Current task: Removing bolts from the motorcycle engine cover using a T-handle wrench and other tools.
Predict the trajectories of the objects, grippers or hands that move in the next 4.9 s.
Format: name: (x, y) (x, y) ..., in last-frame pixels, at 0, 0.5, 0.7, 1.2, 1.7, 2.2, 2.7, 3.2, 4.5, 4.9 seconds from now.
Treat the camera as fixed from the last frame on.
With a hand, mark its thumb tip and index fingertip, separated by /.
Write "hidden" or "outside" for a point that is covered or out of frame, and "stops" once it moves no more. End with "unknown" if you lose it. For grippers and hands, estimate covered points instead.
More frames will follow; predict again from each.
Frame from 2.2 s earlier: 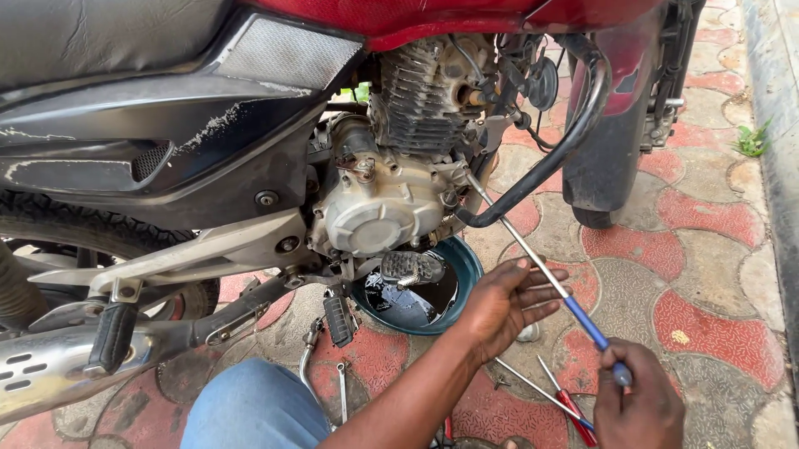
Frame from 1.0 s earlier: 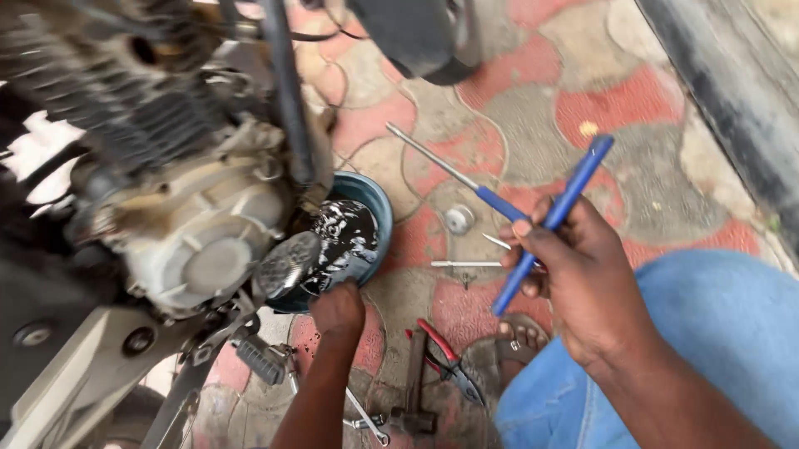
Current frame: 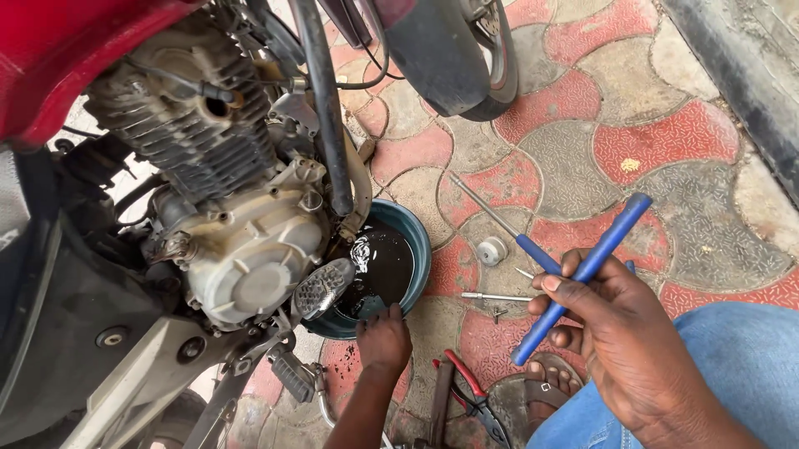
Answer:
blue T-handle wrench: (522, 239) (470, 244) (444, 256) (431, 263) (422, 267) (425, 267) (426, 263) (422, 265) (429, 253) (442, 250)
teal oil drain basin: (365, 269) (356, 270) (347, 271) (344, 275) (343, 274) (356, 276) (353, 271) (315, 292) stops
left hand: (400, 324)/(393, 314) (398, 315)/(390, 297) (396, 314)/(386, 299) (384, 317)/(381, 305) (383, 319)/(388, 305) (398, 324)/(400, 309) (387, 327)/(380, 305) (369, 246)/(416, 237) (380, 218)/(402, 225) (382, 215)/(402, 224)
right hand: (560, 283)/(562, 275) (527, 291)/(534, 284) (500, 295)/(505, 290) (481, 313)/(488, 305) (468, 319)/(477, 310) (470, 319)/(478, 315) (475, 316)/(482, 307) (472, 307)/(473, 294) (532, 314)/(546, 256) (520, 328)/(523, 280)

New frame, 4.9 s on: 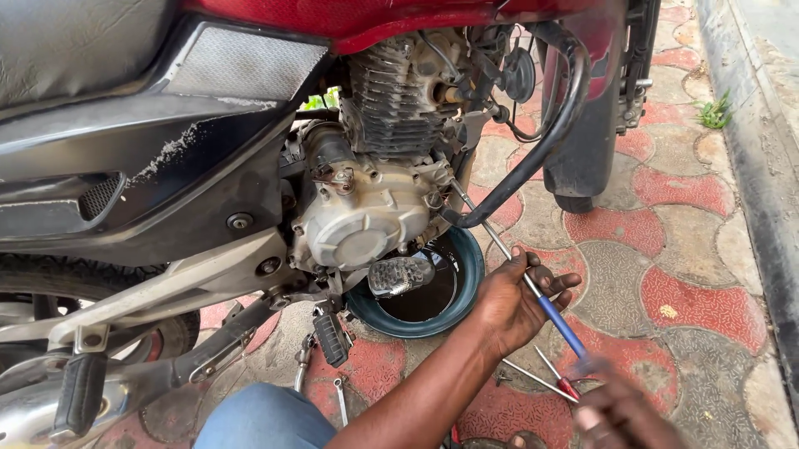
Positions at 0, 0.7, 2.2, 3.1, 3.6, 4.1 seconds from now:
blue T-handle wrench: (543, 299) (546, 302) (552, 306) (546, 306) (548, 309) (556, 310)
left hand: (513, 248)/(535, 263) (509, 244)/(531, 258) (523, 243)/(527, 252) (512, 234)/(519, 236) (511, 240)/(517, 242) (522, 242)/(523, 242)
right hand: (581, 399)/(594, 358) (593, 401)/(605, 372) (610, 392)/(595, 377) (629, 403)/(641, 359) (583, 419)/(595, 391) (583, 446)/(579, 405)

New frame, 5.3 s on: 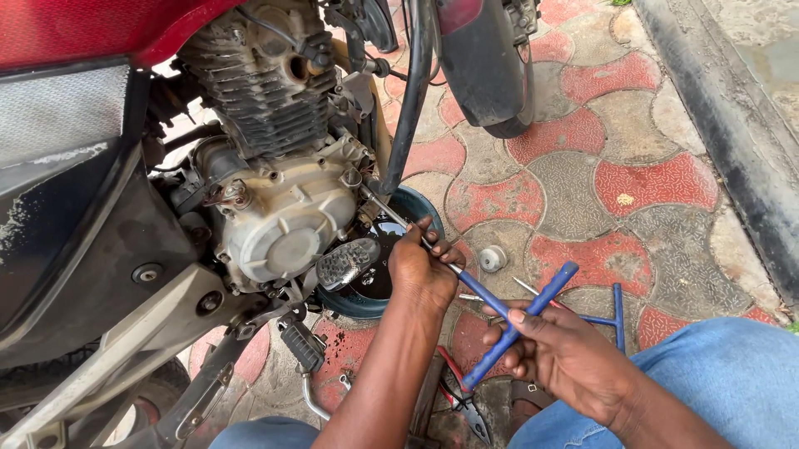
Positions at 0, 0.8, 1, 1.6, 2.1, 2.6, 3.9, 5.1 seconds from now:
blue T-handle wrench: (464, 276) (483, 300) (470, 309) (435, 406) (391, 349) stops
metal brake pedal: (347, 262) (347, 262) (347, 262) (347, 262) (347, 262) (347, 262) (347, 262) (313, 250)
left hand: (412, 225)/(427, 222) (420, 242)/(442, 242) (426, 257)/(442, 257) (443, 367)/(445, 372) (333, 340)/(349, 328) (299, 293)/(313, 288) (289, 304)/(296, 296) (382, 280)/(374, 243)
right hand: (518, 309)/(499, 312) (515, 388)/(505, 330) (508, 373)/(504, 333) (460, 421)/(450, 414) (365, 206)/(358, 208) (357, 211)/(355, 209) (349, 228)/(334, 231) (280, 290)/(293, 286)

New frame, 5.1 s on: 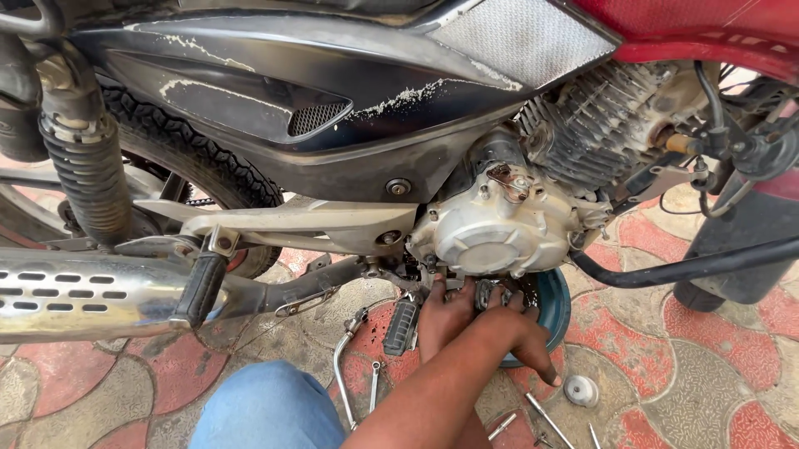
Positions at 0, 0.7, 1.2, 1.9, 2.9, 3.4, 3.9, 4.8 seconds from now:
handful of engine cover bolts: hidden hidden hidden hidden hidden (472, 341) (434, 323) (443, 325)
metal brake pedal: (501, 296) (503, 297) (507, 298) (511, 305) (507, 337) stops
left hand: (556, 387)/(548, 334) (562, 387)/(559, 345) (563, 386)/(559, 345) (562, 389)/(560, 349) (469, 290)/(473, 287) (426, 255)/(428, 258) (423, 295)/(436, 303) (434, 297)/(447, 305)
right hand: (440, 296)/(446, 300) (483, 355)/(487, 357) (508, 351)/(509, 354) (455, 293)/(457, 300) (430, 272)/(435, 283) (482, 326)/(469, 326) (435, 251)/(449, 246) (444, 258)/(445, 245)

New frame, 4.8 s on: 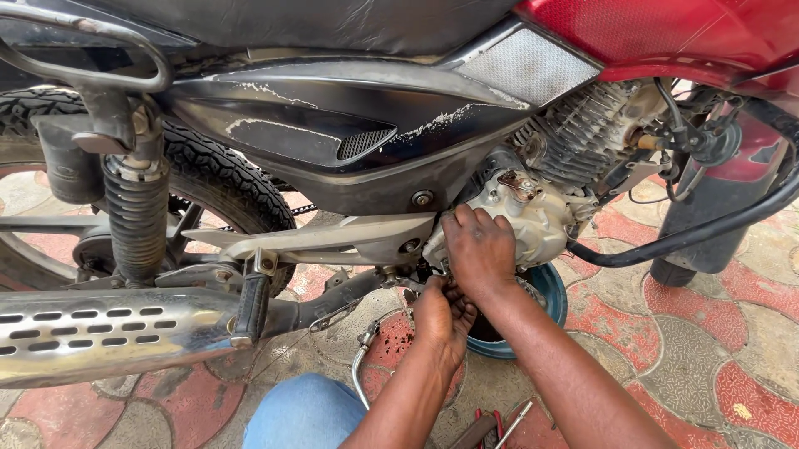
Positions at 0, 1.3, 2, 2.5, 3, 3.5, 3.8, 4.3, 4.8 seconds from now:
left hand: (443, 276)/(456, 282) (448, 289)/(464, 286) (435, 265)/(471, 260) (439, 263)/(475, 264) (439, 264)/(475, 265) (453, 281)/(470, 288) (453, 271)/(475, 270) (457, 271)/(478, 268) (458, 267)/(478, 264)
right hand: (451, 238)/(451, 227) (470, 273)/(469, 267) (481, 205)/(494, 203) (502, 217)/(494, 197) (494, 251)/(488, 233) (565, 274)/(569, 262) (590, 211)/(595, 200) (578, 218)/(590, 215) (583, 209)/(586, 214)

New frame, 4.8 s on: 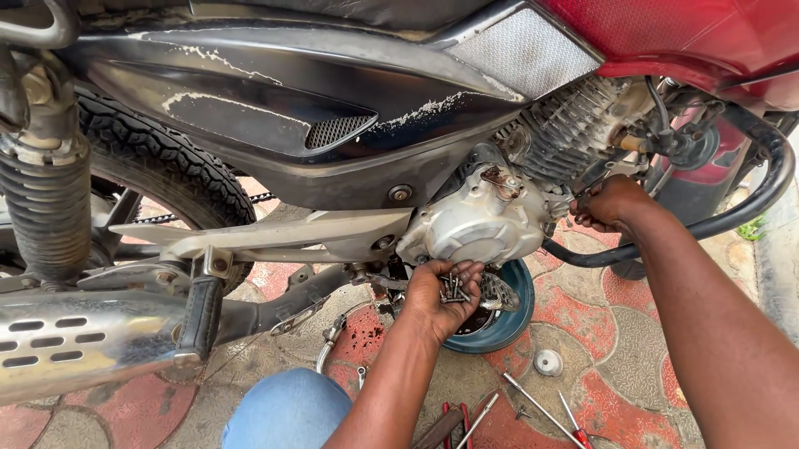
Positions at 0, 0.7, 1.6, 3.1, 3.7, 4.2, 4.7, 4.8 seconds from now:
right hand: (572, 205)/(574, 210) (564, 213)/(584, 207) (564, 212)/(581, 206) (580, 210)/(599, 215) (563, 217)/(571, 226) (573, 207)/(566, 217) (561, 210)/(562, 215) (557, 213)/(560, 219)

